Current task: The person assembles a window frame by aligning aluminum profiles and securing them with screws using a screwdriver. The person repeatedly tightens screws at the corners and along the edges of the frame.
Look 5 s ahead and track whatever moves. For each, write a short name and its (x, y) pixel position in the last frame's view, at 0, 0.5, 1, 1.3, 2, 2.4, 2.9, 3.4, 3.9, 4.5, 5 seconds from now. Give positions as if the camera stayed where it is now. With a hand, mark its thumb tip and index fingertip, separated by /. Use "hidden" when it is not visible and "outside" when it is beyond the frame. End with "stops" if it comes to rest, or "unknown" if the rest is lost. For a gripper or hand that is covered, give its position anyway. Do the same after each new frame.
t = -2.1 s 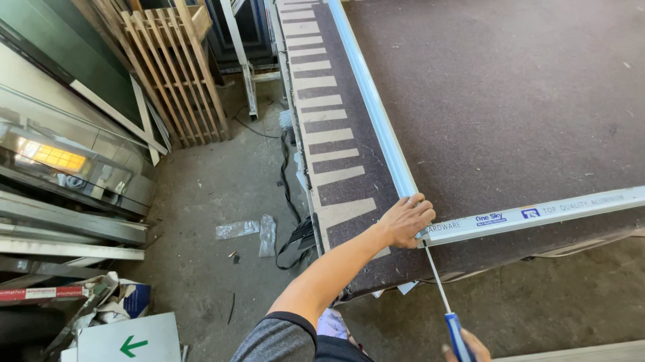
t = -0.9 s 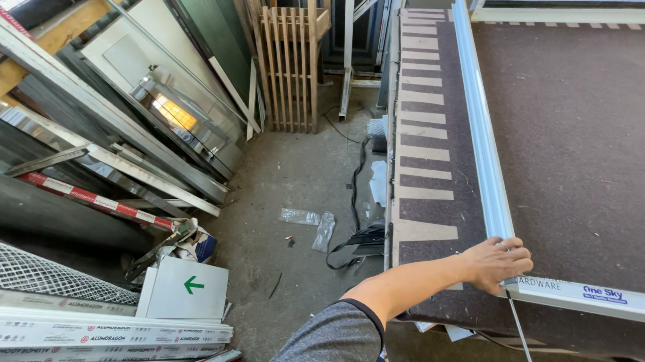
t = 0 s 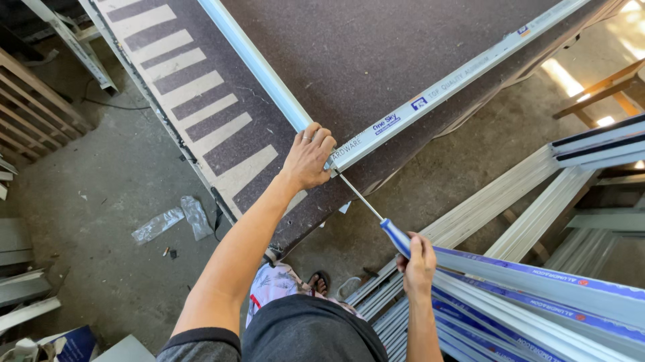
blue and white screwdriver: (384, 221) (383, 221) (381, 224) (382, 223) (382, 226) (391, 224) (395, 224) (401, 222) (410, 224) (460, 226) (442, 197)
left hand: (326, 169)/(332, 145) (326, 169)/(331, 145) (326, 169)/(331, 144) (326, 169)/(331, 145) (355, 205)/(345, 198) (379, 202)/(377, 207) (382, 194)/(380, 194) (384, 196)/(384, 189) (357, 175)/(363, 168) (359, 162)/(366, 162) (356, 165)/(367, 163)
right hand: (414, 242)/(412, 233) (420, 244)/(411, 235) (410, 243)/(408, 237) (411, 243)/(410, 236) (412, 251)/(410, 240) (422, 253)/(421, 242) (437, 254)/(429, 246) (443, 250)/(430, 244) (434, 259)/(441, 247) (481, 265)/(468, 251) (460, 238)/(445, 219)

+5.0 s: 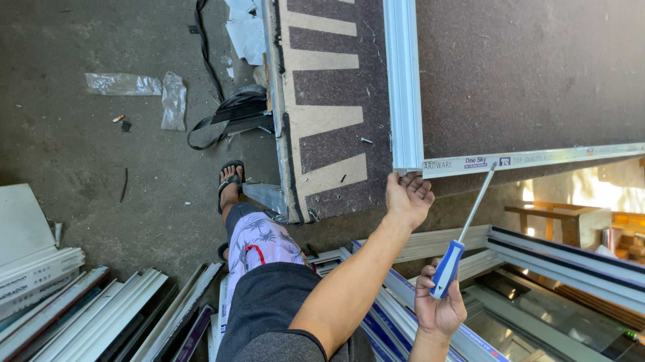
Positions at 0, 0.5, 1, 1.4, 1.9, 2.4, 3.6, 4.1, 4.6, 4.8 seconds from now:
blue and white screwdriver: (460, 242) (443, 252) (432, 251) (429, 252) (369, 195) (338, 155) stops
light blue grooved aluminum profile: (403, 65) (403, 65) (403, 65) (403, 65) (403, 65) (403, 65) outside hidden outside outside
small silver screw: (404, 176) (401, 177) (404, 186) (408, 195) (355, 159) stops
left hand: (399, 167)/(412, 173) (397, 169)/(405, 177) (392, 170)/(399, 179) (403, 195)/(410, 200) (330, 158)/(330, 143) (313, 150)/(314, 129) outside unknown
right hand: (457, 285)/(450, 261) (437, 291)/(431, 268) (428, 290)/(424, 265) (423, 294)/(422, 269) (366, 234)/(376, 216) (370, 151)/(385, 135) (391, 185)/(380, 168) outside outside (545, 124)/(538, 112)

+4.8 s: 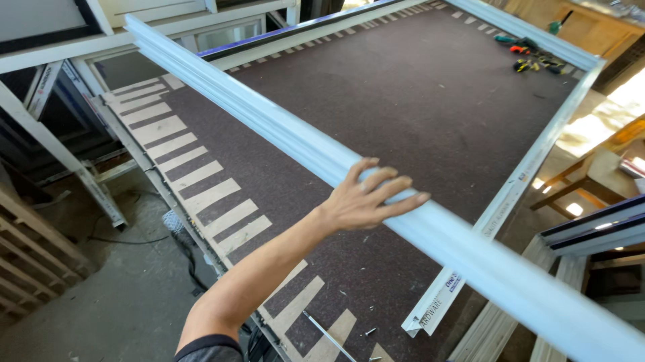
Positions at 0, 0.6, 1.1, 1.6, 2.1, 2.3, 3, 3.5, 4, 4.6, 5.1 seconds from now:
light blue grooved aluminum profile: (368, 186) (263, 217) (265, 210) (289, 209) (295, 214) (297, 215) (296, 207) (289, 214) (285, 216) (297, 221) (295, 218)
white One Sky labeled aluminum profile: (512, 193) (512, 193) (512, 193) (512, 193) (489, 238) stops
left hand: (397, 208)/(426, 202) (281, 255)/(243, 233) (311, 248)/(285, 230) (325, 231)/(300, 222) (328, 233)/(302, 224) (329, 230)/(301, 222) (372, 322)/(399, 292) (359, 322)/(384, 298) (363, 321)/(384, 307) (360, 318)/(392, 313) (384, 315)/(406, 312)
right hand: (467, 260)/(456, 249) (381, 326)/(376, 335) (400, 337)/(388, 335) (444, 336)/(447, 325) (441, 328)/(440, 312) (440, 330)/(441, 313) (438, 332)/(439, 321) (409, 337)/(413, 331) (406, 336)/(407, 334) (400, 287)/(401, 288) (431, 324)/(435, 320)

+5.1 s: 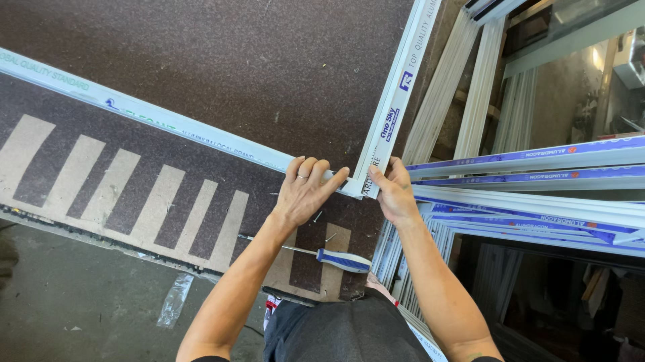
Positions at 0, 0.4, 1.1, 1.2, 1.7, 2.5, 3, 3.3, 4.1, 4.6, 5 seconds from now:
light blue grooved aluminum profile: (161, 119) (162, 118) (173, 122) (172, 122) (192, 130) (219, 133) (237, 151) (262, 157) (309, 148) stops
white One Sky labeled aluminum profile: (418, 42) (416, 42) (411, 58) (411, 60) (387, 143) stops
small silver screw: (331, 237) (331, 237) (331, 237) (331, 237) (331, 237) (369, 214) (354, 196) (361, 198) hidden hidden (372, 191)
left hand: (324, 181)/(346, 170) (332, 183)/(349, 172) (340, 186)/(353, 172) (340, 184)/(354, 170) (335, 179)/(346, 170) (315, 182)/(325, 169) (312, 186)/(317, 178) (331, 175)/(335, 174) (363, 162)/(364, 158) stops
right hand: (374, 168)/(376, 160) (375, 166)/(373, 159) (378, 169)/(372, 157) (377, 169)/(371, 159) (397, 172)/(388, 174) (362, 213)/(358, 206) (345, 196)/(345, 191) (357, 191)/(358, 186) (383, 181)/(380, 185) (384, 182)/(382, 179) (379, 188)/(382, 176)

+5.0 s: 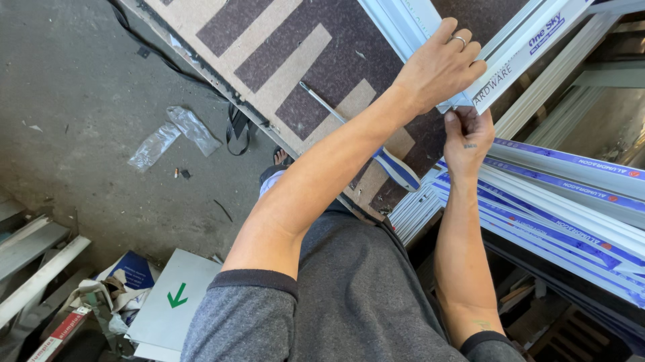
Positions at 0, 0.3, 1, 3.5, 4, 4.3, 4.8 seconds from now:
light blue grooved aluminum profile: (403, 24) (404, 21) (395, 16) hidden hidden (442, 80) (388, 27)
right hand: (452, 112)/(464, 100) (460, 106)/(458, 106) (456, 110)/(464, 97) (452, 85)/(461, 86) (459, 79)/(455, 85) (467, 77)/(448, 89) (461, 94)/(448, 101)

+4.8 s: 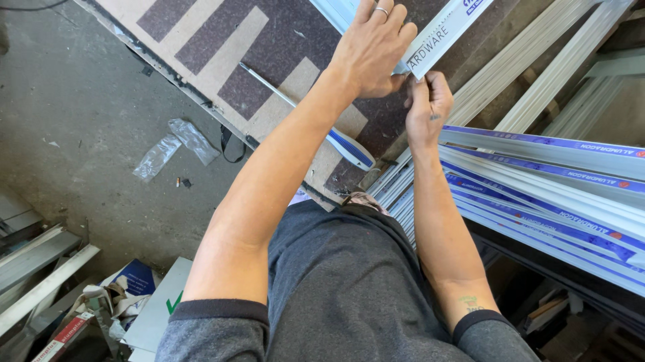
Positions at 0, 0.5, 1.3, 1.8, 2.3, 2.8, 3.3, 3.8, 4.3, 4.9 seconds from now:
blue and white screwdriver: (321, 125) (321, 125) (316, 121) (449, 151) (452, 147) stops
light blue grooved aluminum profile: (338, 12) (348, 14) outside outside outside outside outside outside outside outside
left hand: (395, 74)/(401, 34) (402, 77)/(408, 35) (397, 83)/(402, 42) (356, 81)/(356, 40) (348, 79)/(346, 40) stops
right hand: (421, 72)/(412, 83) (426, 69)/(418, 81) (344, 164)/(355, 136) (451, 187)/(458, 167) (451, 180)/(458, 159) (453, 181)/(458, 160) (451, 181)/(456, 162) (456, 178)/(459, 160) stops

